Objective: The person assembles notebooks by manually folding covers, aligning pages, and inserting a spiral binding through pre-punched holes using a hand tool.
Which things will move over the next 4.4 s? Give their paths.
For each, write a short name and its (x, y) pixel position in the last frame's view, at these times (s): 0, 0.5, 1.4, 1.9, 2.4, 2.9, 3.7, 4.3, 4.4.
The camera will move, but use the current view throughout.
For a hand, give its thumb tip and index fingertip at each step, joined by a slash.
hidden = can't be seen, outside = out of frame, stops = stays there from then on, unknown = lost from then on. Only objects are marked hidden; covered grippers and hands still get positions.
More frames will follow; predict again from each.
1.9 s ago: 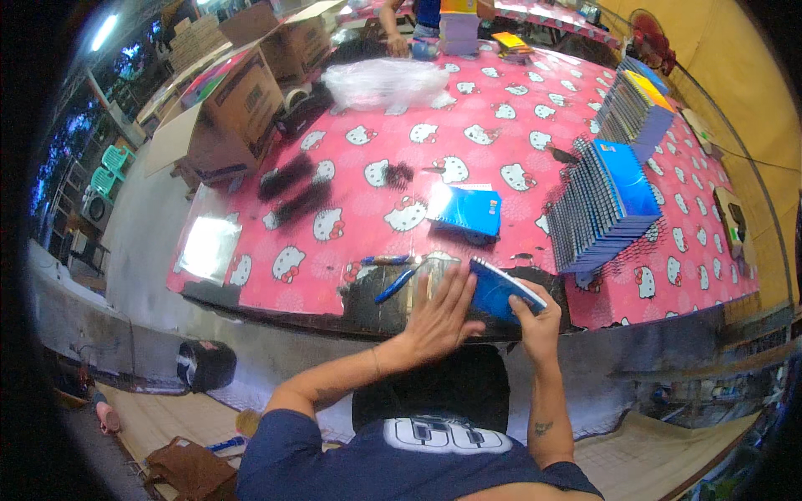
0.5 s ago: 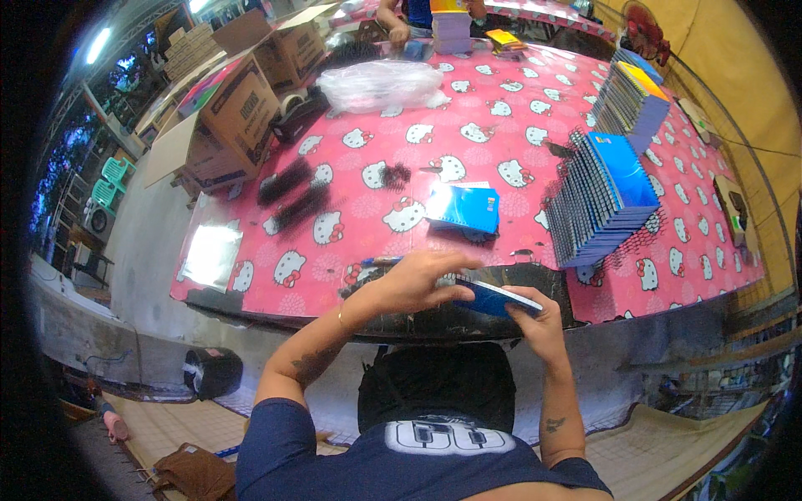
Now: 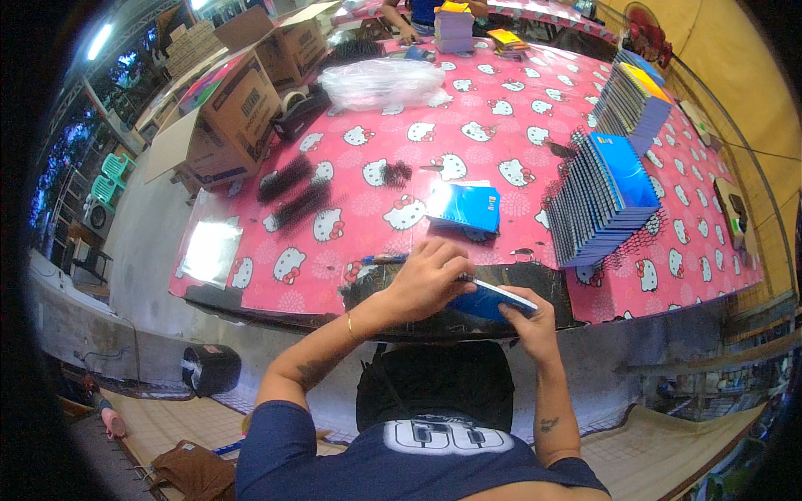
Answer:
blue notebook: (491, 301) (496, 295) (499, 305) (493, 278) (479, 284) (481, 281) (515, 296) (625, 167) (625, 167)
blue-handled pliers: (382, 261) (382, 261) (382, 261) (382, 261) (375, 280) (452, 297) (370, 265) stops
black spiral coil: (465, 277) (468, 274) (477, 287) (498, 275) (482, 271) (483, 269) (523, 294) hidden hidden
left hand: (471, 292)/(471, 257) (487, 332)/(476, 283) (503, 334)/(502, 280) (508, 337)/(496, 289) (413, 280)/(409, 250) (448, 283)/(465, 292) (494, 291)/(510, 274) (617, 160)/(603, 137) (613, 157)/(601, 135)
right hand: (502, 306)/(501, 288) (498, 303)/(497, 284) (490, 311)/(488, 293) (487, 310)/(502, 274) (493, 283)/(495, 269) (493, 282)/(496, 269) (602, 251)/(606, 233) (653, 200)/(651, 186) (652, 201)/(652, 187)

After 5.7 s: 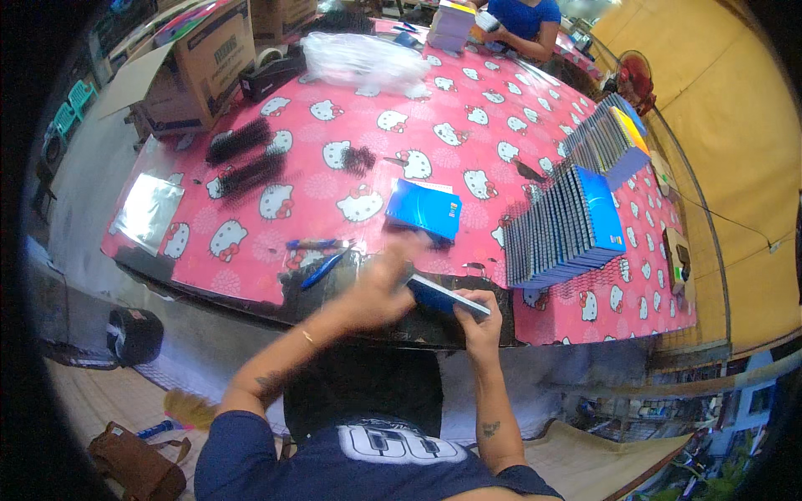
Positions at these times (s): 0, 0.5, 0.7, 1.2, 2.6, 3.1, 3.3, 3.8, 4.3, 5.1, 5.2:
blue notebook: (445, 298) (438, 301) (431, 301) (435, 299) (417, 297) (415, 283) (411, 282) (409, 284) (402, 282) (420, 298) (427, 307)
black spiral coil: hidden hidden (366, 264) (387, 279) (402, 277) hidden hidden hidden hidden (412, 271) (407, 279)
left hand: (392, 277)/(403, 236) (291, 177)/(297, 158) (367, 261)/(370, 249) (387, 286)/(389, 276) (398, 283)/(410, 276) (403, 274)/(407, 269) (400, 274)/(404, 267) (393, 309)/(395, 255) (414, 314)/(413, 253) (428, 339)/(438, 287) (437, 339)/(439, 280)
right hand: (451, 305)/(462, 296) (451, 310)/(453, 296) (445, 310)/(446, 297) (446, 310)/(446, 296) (430, 308)/(431, 289) (425, 298)/(428, 278) (423, 296)/(425, 277) (419, 295)/(424, 277) (409, 298)/(413, 275) (425, 308)/(427, 289) (424, 311)/(425, 291)

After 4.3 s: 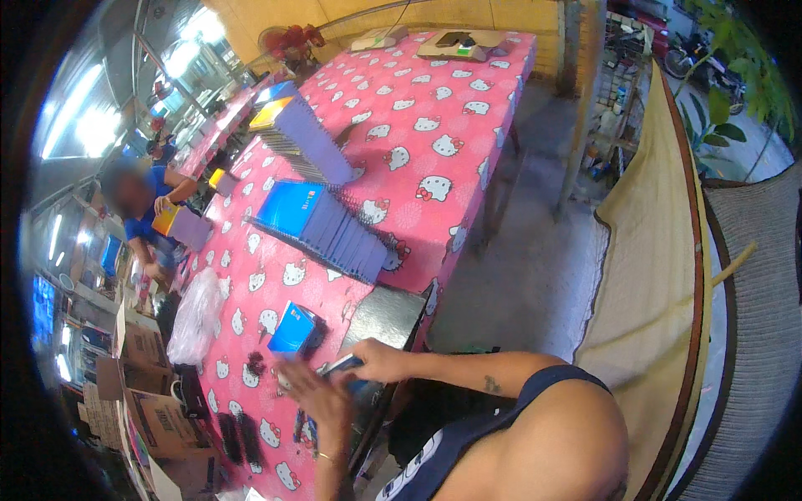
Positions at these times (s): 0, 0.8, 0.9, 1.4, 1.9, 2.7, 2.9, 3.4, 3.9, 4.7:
blue notebook: (343, 372) (365, 361) (375, 358) (361, 355) (350, 369) (347, 367) (338, 353) (304, 188) (292, 197) (292, 197)
blue notebook: (292, 328) (292, 328) (292, 328) (292, 328) (292, 328) (292, 328) (292, 328) (292, 328) (331, 342) (356, 355)
blue-handled pliers: (305, 427) (305, 427) (305, 427) (305, 427) (305, 427) (324, 400) (307, 420) (291, 430) stops
black spiral coil: hidden (331, 365) (335, 372) (340, 359) (332, 368) (328, 366) (317, 351) (302, 204) hidden hidden
left hand: (358, 381)/(307, 366) (393, 373)/(349, 350) (393, 367)/(343, 347) (392, 373)/(340, 364) (328, 397)/(305, 386) (338, 398)/(327, 385) (321, 418)/(309, 408) (291, 372)/(275, 363) (324, 363)/(316, 347) (251, 431)/(245, 432)
right hand: (348, 378)/(335, 366) (368, 364)/(355, 355) (370, 365)/(356, 357) (367, 366)/(354, 349) (344, 364)/(334, 358) (343, 363)/(332, 358) (337, 340)/(320, 335) (301, 173)/(305, 156) (332, 335)/(305, 307) (367, 353)/(353, 348)

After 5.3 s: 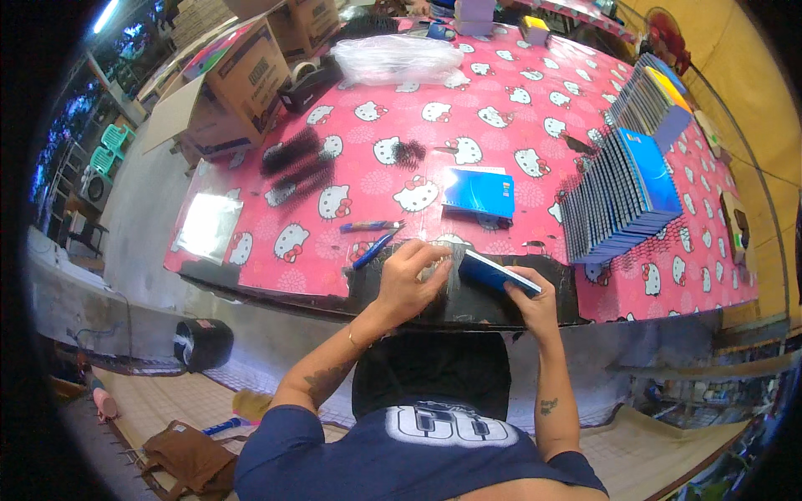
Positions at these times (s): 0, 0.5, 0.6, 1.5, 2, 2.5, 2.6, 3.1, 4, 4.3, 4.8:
blue notebook: (497, 274) (498, 286) (493, 286) (496, 288) (505, 290) (502, 297) (506, 298) (506, 296) (499, 285) (484, 286) (478, 282)
black spiral coil: (441, 254) (453, 261) (453, 269) (468, 253) (485, 261) (490, 283) (491, 282) (497, 281) (478, 268) stops
left hand: (448, 264)/(448, 252) (456, 268)/(461, 252) (461, 274)/(470, 255) (478, 298)/(467, 243) (491, 276)/(491, 242) (484, 291)/(498, 277) (489, 291)/(501, 274) (491, 288)/(502, 255) (502, 318)/(497, 263) (500, 322)/(498, 274) (500, 337)/(501, 286)
right hand: (505, 285)/(504, 270) (504, 293)/(502, 278) (504, 295)/(501, 280) (499, 293)/(500, 277) (502, 294)/(502, 276) (507, 303)/(503, 285) (509, 303)/(504, 286) (508, 303)/(504, 285) (493, 291)/(491, 275) (491, 297)/(489, 279) (490, 298)/(489, 277)

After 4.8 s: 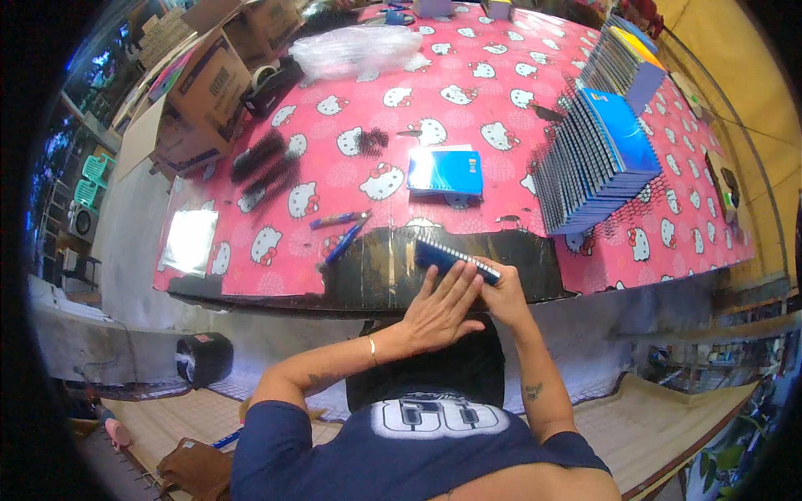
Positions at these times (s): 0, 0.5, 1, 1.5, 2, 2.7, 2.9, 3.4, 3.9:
blue notebook: (455, 264) (455, 256) (462, 261) (458, 252) (461, 255) (522, 256) (529, 256) (627, 180) (626, 134)
blue-handled pliers: (343, 230) (343, 230) (343, 230) (390, 271) (432, 262) (338, 235) stops
left hand: (483, 318)/(478, 265) (488, 317)/(481, 263) (440, 258)/(446, 234) (391, 258)/(400, 249) (433, 273)/(435, 258) (478, 283)/(492, 257) (497, 299)/(513, 263) (585, 151)/(600, 130) (620, 138)/(613, 115)
right hand: (469, 279)/(466, 258) (471, 272)/(468, 255) (473, 265)/(469, 242) (468, 253)/(471, 238) (468, 253)/(470, 241) (505, 285)/(510, 263) (519, 282)/(518, 268) (693, 211)/(703, 176) (646, 155)/(654, 141)

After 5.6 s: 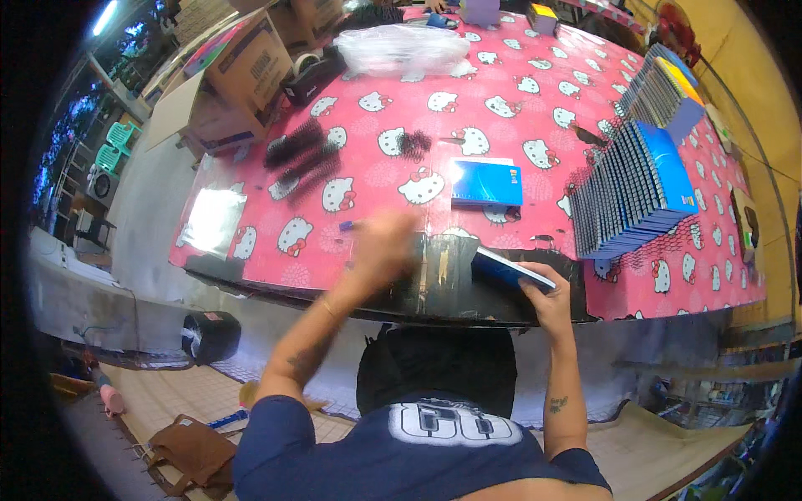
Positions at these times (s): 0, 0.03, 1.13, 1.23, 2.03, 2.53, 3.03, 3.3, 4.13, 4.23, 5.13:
blue notebook: (511, 272) (513, 271) (509, 272) (509, 273) (502, 278) (496, 286) (509, 281) (508, 272) (490, 271) (497, 265) (501, 267)
blue-handled pliers: (352, 229) (352, 229) (352, 229) (352, 229) (352, 229) (352, 229) (352, 229) (352, 229) (352, 229) (352, 229) (375, 237)
black spiral coil: (441, 243) (441, 243) (457, 249) (461, 247) (480, 243) (484, 255) (468, 238) (459, 229) (481, 250) (483, 236) (500, 254)
left hand: (408, 232)/(411, 218) (424, 243)/(428, 228) (458, 254)/(459, 238) (467, 256)/(468, 239) (490, 276)/(481, 219) (504, 295)/(494, 228) (513, 313)/(511, 244) (524, 319)/(528, 249) (514, 324)/(523, 273) (524, 310)/(529, 255) (384, 248)/(383, 219)
right hand: (520, 281)/(518, 267) (520, 281)/(519, 266) (518, 282)/(518, 267) (518, 283)/(517, 267) (510, 282)/(511, 264) (501, 287)/(502, 266) (506, 285)/(512, 256) (508, 288)/(522, 250) (507, 285)/(506, 271) (508, 284)/(507, 269) (508, 265)/(511, 252)

